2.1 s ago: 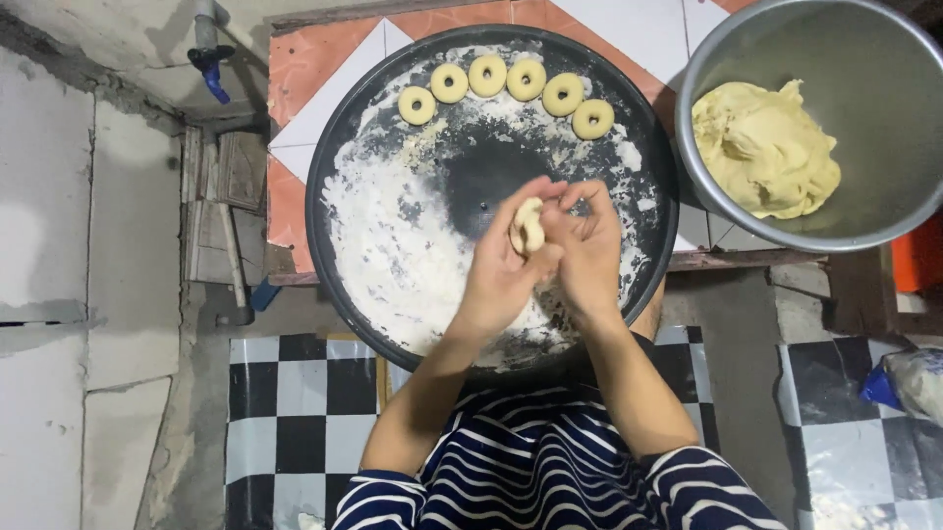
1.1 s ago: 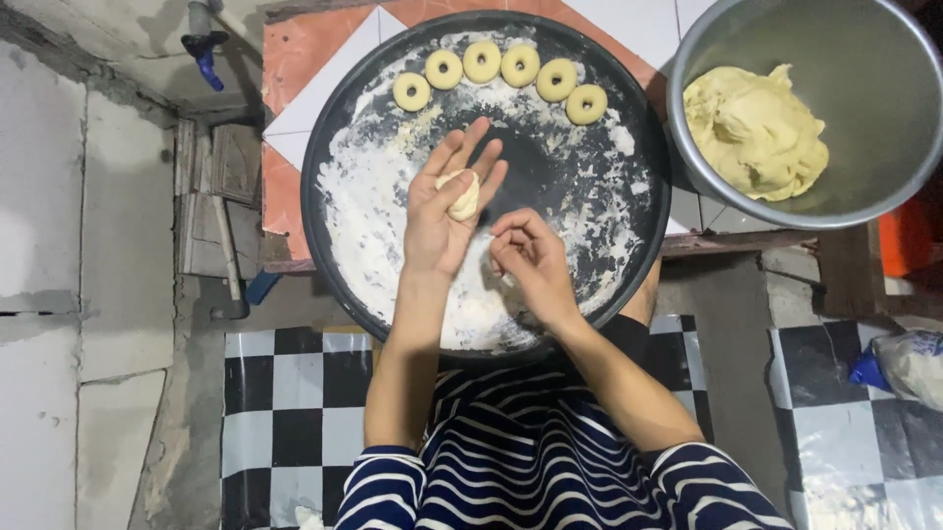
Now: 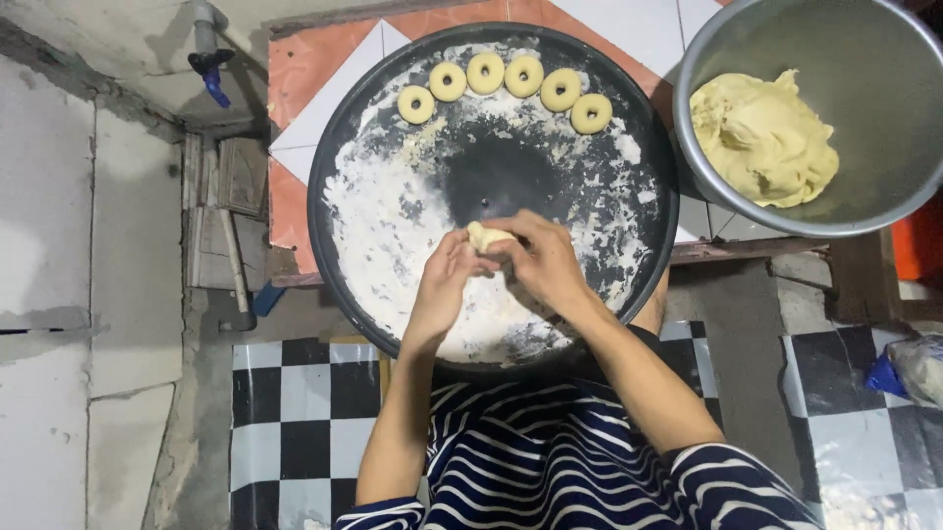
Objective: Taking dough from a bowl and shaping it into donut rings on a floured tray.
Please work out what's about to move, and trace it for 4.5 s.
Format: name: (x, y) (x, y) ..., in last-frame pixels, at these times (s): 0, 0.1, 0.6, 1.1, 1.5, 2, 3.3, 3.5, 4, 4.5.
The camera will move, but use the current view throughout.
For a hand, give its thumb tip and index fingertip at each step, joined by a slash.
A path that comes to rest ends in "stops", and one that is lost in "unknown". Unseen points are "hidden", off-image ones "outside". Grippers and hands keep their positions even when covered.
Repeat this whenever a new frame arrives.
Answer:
small piece of pale dough: (489, 238) (493, 244) (502, 210) (504, 194) (501, 184) (486, 169) (489, 179) (498, 201) (495, 178) (502, 187)
left hand: (468, 245)/(480, 230) (478, 245)/(488, 236) (483, 240)/(480, 226) (498, 248)/(497, 242) (518, 260)/(519, 254) (502, 267)/(503, 263) (512, 268)/(510, 270) (514, 265)/(510, 272) (529, 284)/(533, 285) (542, 300)/(539, 304)
right hand: (492, 244)/(483, 227) (497, 241)/(486, 234) (516, 225)/(504, 207) (509, 202)/(511, 192) (498, 200)/(511, 176) (495, 163)/(496, 160) (507, 197)/(501, 180) (503, 220)/(509, 226) (494, 176)/(499, 161) (510, 208)/(511, 206)

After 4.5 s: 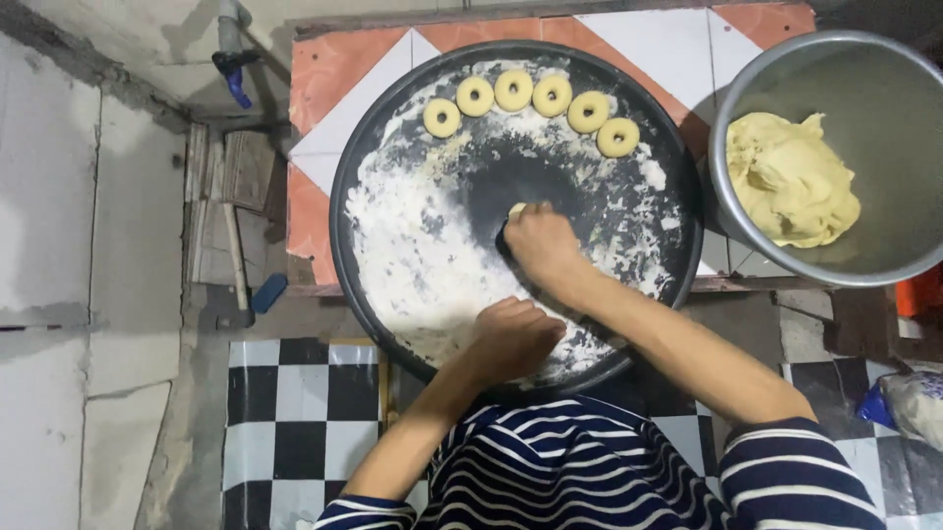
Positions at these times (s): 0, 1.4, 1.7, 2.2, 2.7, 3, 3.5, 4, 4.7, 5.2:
small piece of pale dough: (519, 212) (509, 195) (508, 194) (517, 188) (519, 195) hidden hidden hidden (510, 198) (517, 221)
left hand: (558, 332)/(554, 335) (559, 338)/(552, 334) (555, 332)/(548, 336) (554, 337)/(544, 342) (559, 332)/(552, 332) (555, 330)/(551, 330) (554, 324)/(548, 324) (553, 314)/(544, 316) (539, 308)/(539, 303) (539, 301)/(538, 296)
right hand: (526, 234)/(526, 231) (512, 198)/(518, 152) (505, 211)/(511, 202) (520, 184)/(524, 138) (536, 227)/(523, 202) (527, 196)/(526, 198) (510, 190)/(508, 190) (526, 232)/(525, 228) (519, 207)/(507, 201) (531, 211)/(521, 187)

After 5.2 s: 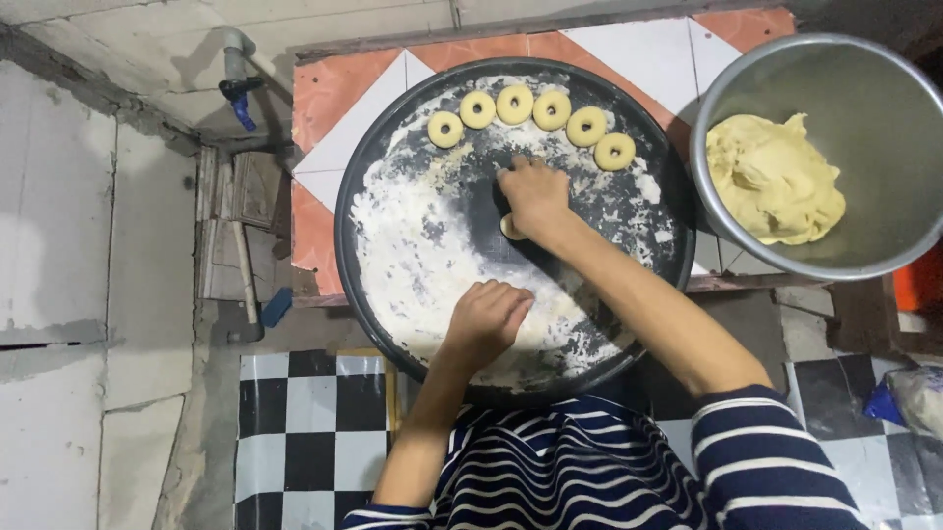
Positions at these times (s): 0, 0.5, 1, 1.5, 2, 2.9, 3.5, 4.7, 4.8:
left hand: (532, 303)/(531, 299) (532, 307)/(530, 304) (531, 314)/(530, 314) (534, 312)/(526, 313) (533, 316)/(526, 317) (537, 311)/(525, 317) (535, 320)/(532, 319) (538, 314)/(534, 313) (536, 317)/(534, 311)
right hand: (524, 218)/(514, 194) (516, 218)/(512, 213) (521, 219)/(510, 169) (507, 213)/(500, 209) (514, 218)/(509, 172) (520, 202)/(517, 180) (522, 242)/(521, 234) (511, 215)/(518, 211) (513, 218)/(508, 178)

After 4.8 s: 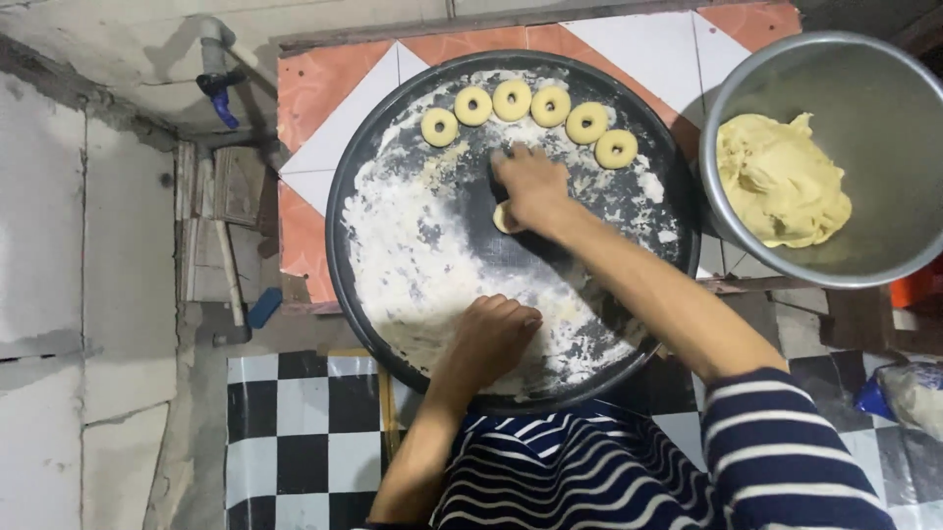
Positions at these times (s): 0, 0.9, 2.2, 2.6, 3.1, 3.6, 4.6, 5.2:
small piece of pale dough: (507, 218) (534, 211) (492, 158) (506, 209) (521, 204) (506, 212) (521, 214) (523, 210)
left hand: (538, 330)/(536, 323) (542, 324)/(530, 327) (539, 323)/(535, 320) (535, 320)/(529, 315) (527, 210)/(513, 200) (515, 220)/(484, 168) (519, 229)/(511, 184) (514, 224)/(521, 209)
right hand: (512, 224)/(507, 183) (523, 240)/(519, 237) (525, 212)/(502, 175) (516, 201)/(514, 174) (685, 262)/(709, 247) (668, 245)/(672, 255) stops

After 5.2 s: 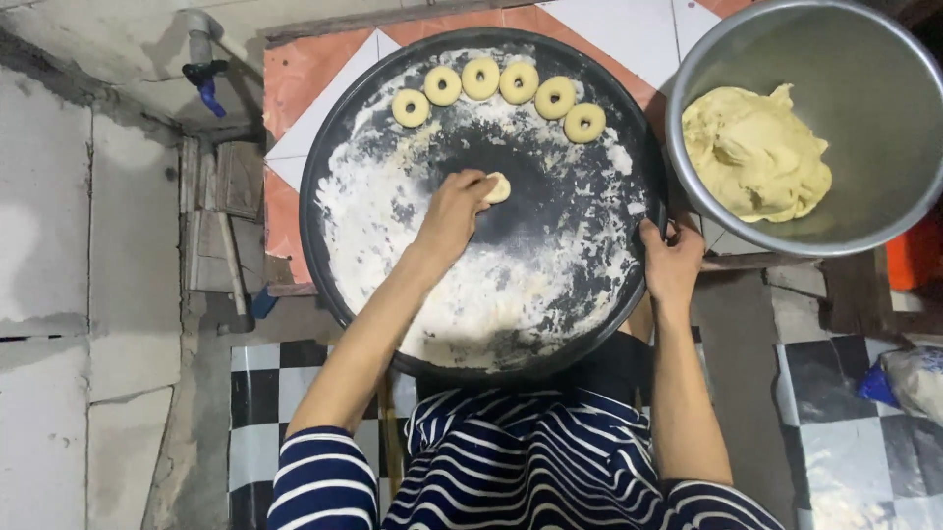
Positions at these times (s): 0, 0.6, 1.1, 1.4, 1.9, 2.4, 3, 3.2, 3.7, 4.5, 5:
small piece of pale dough: (495, 187) (509, 190) (508, 203) (512, 196) (510, 183) (512, 213) (502, 201) (503, 201) (506, 200) (510, 198) (498, 198)
left hand: (487, 200)/(494, 186) (505, 187)/(508, 138) (498, 213)/(496, 213) (502, 182)/(506, 157) (509, 204)/(510, 183) (490, 201)/(510, 171) (510, 215)/(494, 197) (498, 215)/(503, 214) (498, 178)/(513, 177) (509, 200)/(500, 183) (487, 220)/(495, 199)
right hand: (648, 221)/(648, 233) (647, 219)/(646, 234) (648, 219)/(648, 229) (644, 214)/(646, 224) (644, 218)/(646, 225) (641, 214)/(649, 213) (648, 222)/(650, 226) stops

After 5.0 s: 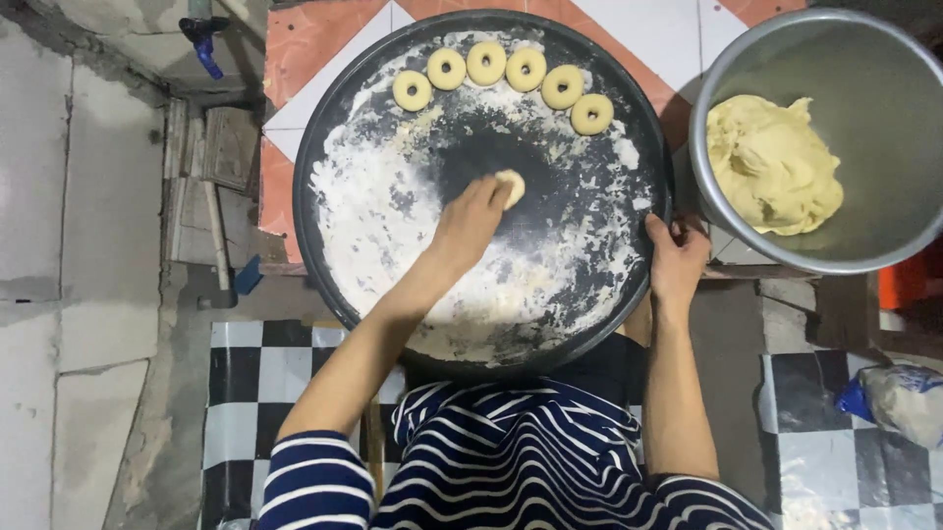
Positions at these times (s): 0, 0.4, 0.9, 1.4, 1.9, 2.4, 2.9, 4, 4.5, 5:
small piece of pale dough: (508, 187) (518, 179) (531, 156) (508, 200) (522, 181) (515, 191) (531, 172) (517, 180) (520, 176) (508, 199)
left hand: (495, 209)/(505, 188) (514, 194)/(508, 163) (540, 166)/(528, 148) (500, 208)/(493, 188) (513, 172)/(517, 164) (516, 198)/(504, 152) (539, 193)/(523, 171) (509, 199)/(511, 182) (512, 173)/(512, 152) (494, 222)/(505, 208)
right hand: (655, 222)/(658, 226) (654, 222)/(657, 227) (652, 218)/(655, 225) (646, 213)/(652, 222) (648, 216)/(657, 221) (644, 214)/(658, 218) stops

